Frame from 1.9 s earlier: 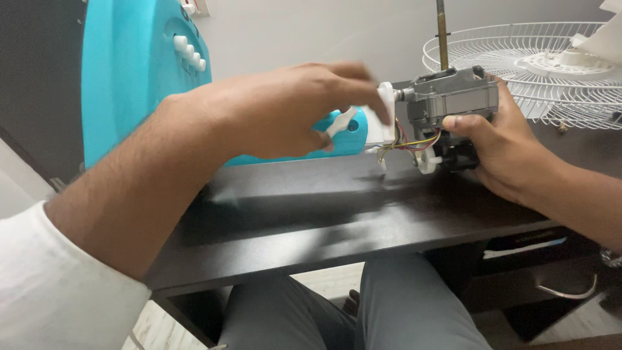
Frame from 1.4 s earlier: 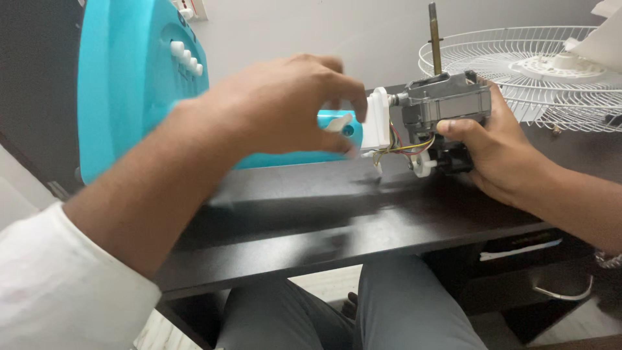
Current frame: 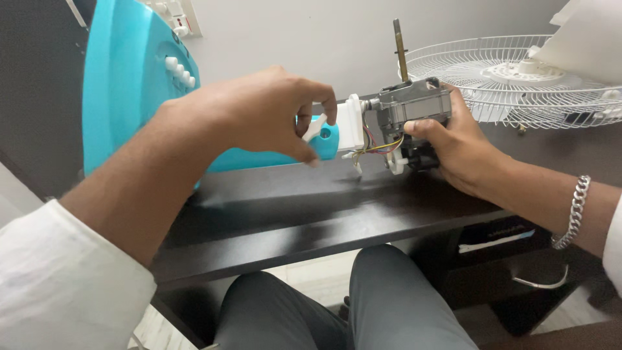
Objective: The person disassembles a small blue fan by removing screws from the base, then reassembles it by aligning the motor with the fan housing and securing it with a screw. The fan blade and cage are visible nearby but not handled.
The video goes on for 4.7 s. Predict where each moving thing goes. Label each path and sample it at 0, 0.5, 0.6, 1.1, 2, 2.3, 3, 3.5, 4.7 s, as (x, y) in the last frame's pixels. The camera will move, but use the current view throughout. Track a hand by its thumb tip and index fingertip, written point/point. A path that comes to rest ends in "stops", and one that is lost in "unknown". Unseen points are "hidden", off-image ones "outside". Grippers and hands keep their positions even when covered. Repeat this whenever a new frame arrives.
blue fan base and stand: (136, 87) (136, 87) (136, 87) (136, 87) (150, 115) (152, 117) (152, 116) (154, 116) (156, 113)
left hand: (310, 155)/(320, 117) (319, 153)/(322, 111) (320, 152)/(326, 121) (317, 158)/(322, 116) (312, 167)/(316, 105) (318, 162)/(321, 104) (321, 157)/(317, 111) (323, 158)/(319, 110) (327, 161)/(319, 111)
right hand: (409, 128)/(422, 92) (407, 128)/(424, 88) (406, 128)/(423, 88) (407, 129)/(421, 91) (410, 125)/(420, 93) (408, 126)/(421, 92) (401, 134)/(426, 97) (427, 115)/(450, 85) (505, 156)/(522, 143)

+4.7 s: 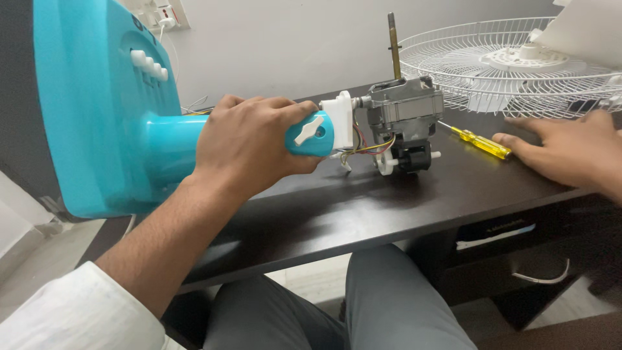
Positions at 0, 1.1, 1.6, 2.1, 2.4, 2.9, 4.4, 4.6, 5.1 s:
brass bolt: hidden (521, 124) (493, 101) (486, 106) (484, 111) (496, 87) (382, 146) (380, 152) (377, 153)
small metal nut: hidden hidden (493, 98) (486, 104) (489, 96) (493, 84) (381, 145) (377, 150) (375, 153)
right hand: (504, 147)/(522, 133) (534, 129)/(527, 130) (501, 87)/(496, 119) (503, 93)/(482, 124) (488, 105)/(478, 127) (486, 102)/(495, 126) (381, 154)/(386, 172) (378, 160)/(392, 177) (382, 140)/(391, 177)

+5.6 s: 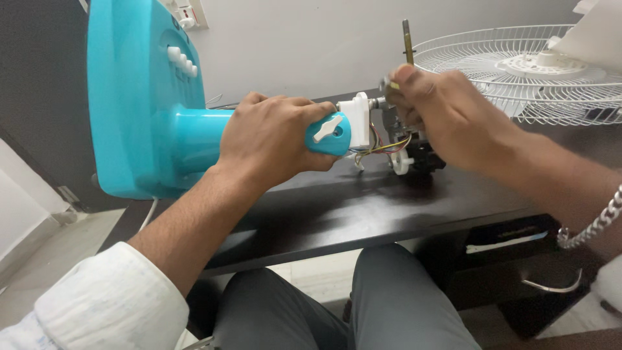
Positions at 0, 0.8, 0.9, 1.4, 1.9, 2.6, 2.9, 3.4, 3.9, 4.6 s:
brass bolt: (392, 86) (386, 80) (388, 101) (396, 193) (412, 196) (369, 154) (345, 131) (337, 127) (337, 131) hidden
small metal nut: (385, 86) (382, 173) (382, 183) stops
right hand: (403, 78)/(402, 124) (383, 80)/(401, 117) (389, 72)/(400, 118) (388, 201)/(378, 180) (401, 226)/(391, 182) (373, 141)/(373, 125) (351, 137)/(352, 120) (343, 130)/(341, 115) (341, 136)/(345, 122) (343, 139)/(342, 125)

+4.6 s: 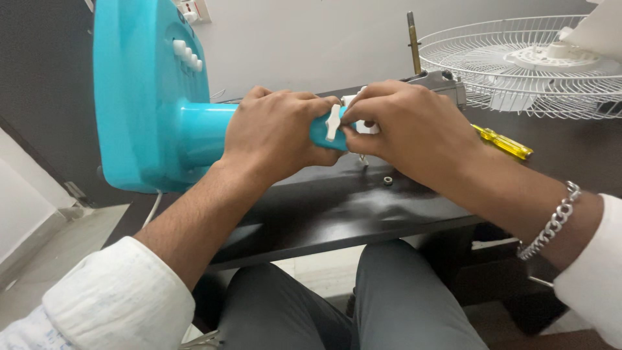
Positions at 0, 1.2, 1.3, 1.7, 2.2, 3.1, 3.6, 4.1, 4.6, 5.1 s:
blue fan base and stand: (173, 110) (172, 111) (173, 111) (174, 110) (178, 112) (173, 115) (171, 106) (184, 119) (181, 110) (175, 103)
grey fan motor: (439, 86) (439, 86) (439, 86) (439, 86) (439, 86) (405, 114) (404, 114) (404, 114) (405, 122) (407, 126)
small metal nut: (388, 180) (391, 144) (399, 105) (383, 132) (366, 161) (362, 168) (363, 164) (356, 156) (350, 149) (344, 142)
left hand: (333, 154)/(332, 110) (334, 154)/(333, 109) (335, 154)/(334, 110) (336, 157)/(332, 109) (346, 181)/(330, 107) (342, 155)/(318, 106) (328, 162)/(330, 121) (315, 160)/(335, 114) (318, 152)/(335, 111) (315, 148)/(335, 104)
right hand: (348, 137)/(348, 123) (397, 147)/(403, 139) (400, 114)/(403, 103) (374, 159)/(357, 147) (370, 166)/(349, 133) (366, 174)/(348, 136) (365, 168)/(358, 148) (352, 170)/(346, 163) (346, 152)/(342, 148) (349, 144)/(344, 142)

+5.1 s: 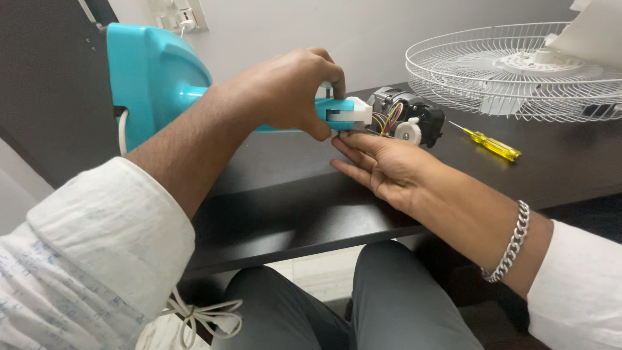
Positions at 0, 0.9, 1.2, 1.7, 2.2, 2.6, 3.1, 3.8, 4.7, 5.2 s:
right hand: (348, 136)/(343, 135) (345, 136)/(340, 133) (344, 134)/(341, 134) (344, 136)/(338, 137) (343, 136)/(335, 138) (345, 134)/(337, 135) (342, 134)/(334, 135) (344, 136)/(337, 136) (349, 144)/(332, 140) (338, 158)/(328, 140)

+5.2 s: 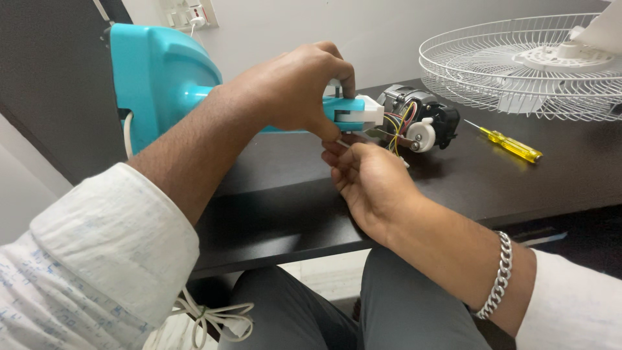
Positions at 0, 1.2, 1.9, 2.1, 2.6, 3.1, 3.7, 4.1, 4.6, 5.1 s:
blue fan base and stand: (179, 91) (178, 92) (178, 94) (179, 95) (180, 99) (200, 100) (226, 103) (211, 105) (204, 109) (207, 103)
left hand: (328, 144)/(344, 98) (324, 146)/(342, 99) (320, 147)/(340, 101) (321, 148)/(340, 100) (321, 147)/(342, 101) (314, 138)/(327, 99) (326, 125)/(324, 140) (330, 106)/(324, 113) (337, 104)/(328, 110) (338, 105)/(331, 108)
right hand: (345, 156)/(335, 138) (340, 150)/(333, 137) (335, 146)/(327, 135) (335, 148)/(331, 135) (328, 149)/(314, 145) (407, 58)/(421, 56) (406, 93)/(414, 111) (399, 99)/(421, 90) (403, 104)/(428, 86) (413, 98)/(436, 84)

